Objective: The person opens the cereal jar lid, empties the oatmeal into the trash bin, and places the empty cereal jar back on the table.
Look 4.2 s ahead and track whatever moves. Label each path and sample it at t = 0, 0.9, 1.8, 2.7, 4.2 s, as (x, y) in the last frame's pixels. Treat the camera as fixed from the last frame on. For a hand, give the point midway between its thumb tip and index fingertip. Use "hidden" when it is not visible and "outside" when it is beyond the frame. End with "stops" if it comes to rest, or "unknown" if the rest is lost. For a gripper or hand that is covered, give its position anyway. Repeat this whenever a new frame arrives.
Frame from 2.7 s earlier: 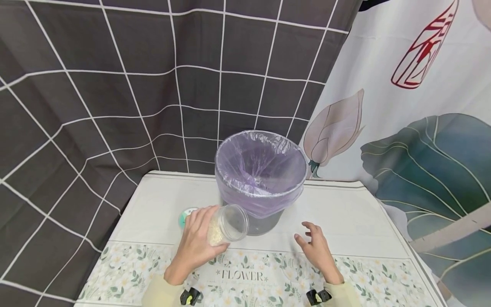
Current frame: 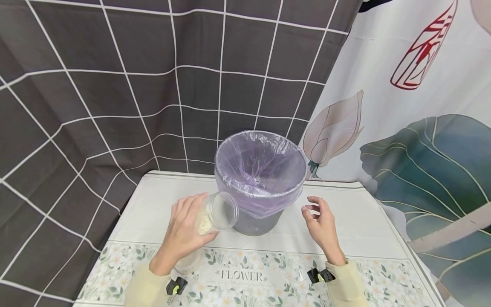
clear plastic oatmeal jar: (214, 214) (211, 211) (211, 208) (209, 197) (207, 175)
left hand: (214, 215) (212, 211) (213, 208) (211, 197) (211, 174)
right hand: (309, 204) (314, 190) (315, 167) (309, 156) (308, 161)

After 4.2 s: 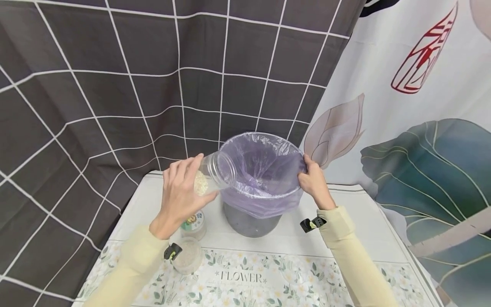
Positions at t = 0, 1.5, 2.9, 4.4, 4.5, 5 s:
clear plastic oatmeal jar: (209, 175) (211, 166) (218, 158) (228, 154) stops
left hand: (212, 174) (216, 164) (220, 149) (231, 152) (232, 152) (238, 155)

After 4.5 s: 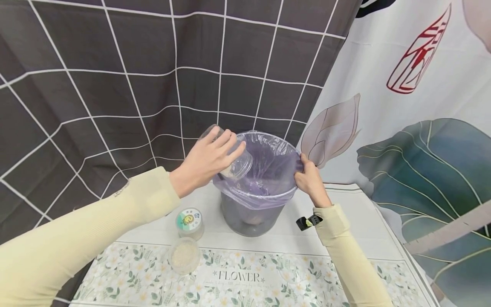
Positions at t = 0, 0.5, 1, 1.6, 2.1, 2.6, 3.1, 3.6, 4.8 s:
clear plastic oatmeal jar: (226, 153) (228, 153) (229, 155) (232, 155) (235, 155) (240, 156) (243, 153) (245, 155) (249, 152)
left hand: (229, 152) (236, 155) (238, 156) (243, 155) (249, 156) (242, 154) (242, 152) (245, 154) (247, 150)

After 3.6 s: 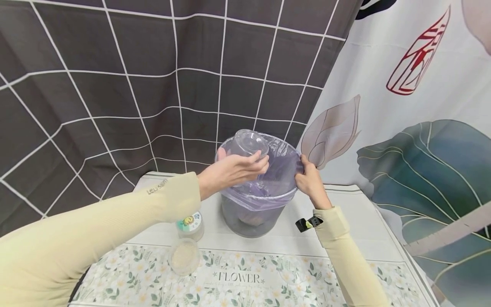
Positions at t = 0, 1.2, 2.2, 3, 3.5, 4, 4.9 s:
clear plastic oatmeal jar: (245, 156) (249, 153) (231, 151) (225, 159) (224, 160) (221, 161) (213, 162)
left hand: (245, 155) (247, 151) (239, 151) (223, 157) (225, 161) (220, 161) (218, 165)

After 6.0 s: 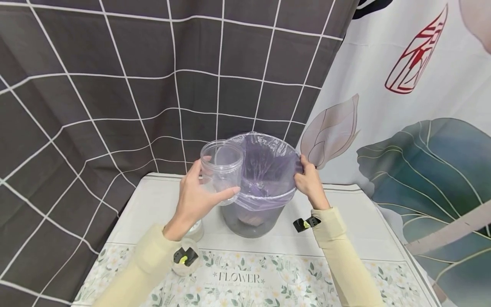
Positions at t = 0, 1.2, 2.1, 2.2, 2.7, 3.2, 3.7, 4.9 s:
clear plastic oatmeal jar: (221, 172) (268, 182) (288, 188) (289, 189) (287, 196) (285, 201) (284, 207) (278, 224)
left hand: (227, 174) (272, 185) (294, 194) (293, 195) (291, 201) (290, 205) (289, 210) (284, 226)

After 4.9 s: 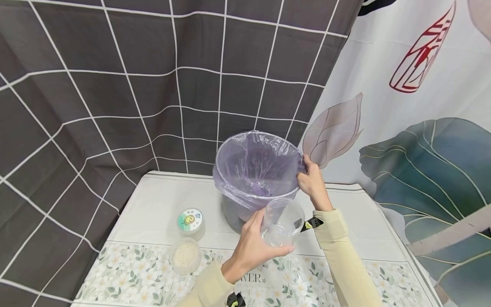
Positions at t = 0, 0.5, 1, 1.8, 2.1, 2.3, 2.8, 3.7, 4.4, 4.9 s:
clear plastic oatmeal jar: (281, 224) (279, 229) (277, 238) (274, 247) (273, 250) (272, 251) stops
left hand: (287, 227) (284, 232) (283, 241) (277, 250) (277, 252) (275, 253) (274, 255) (272, 255) stops

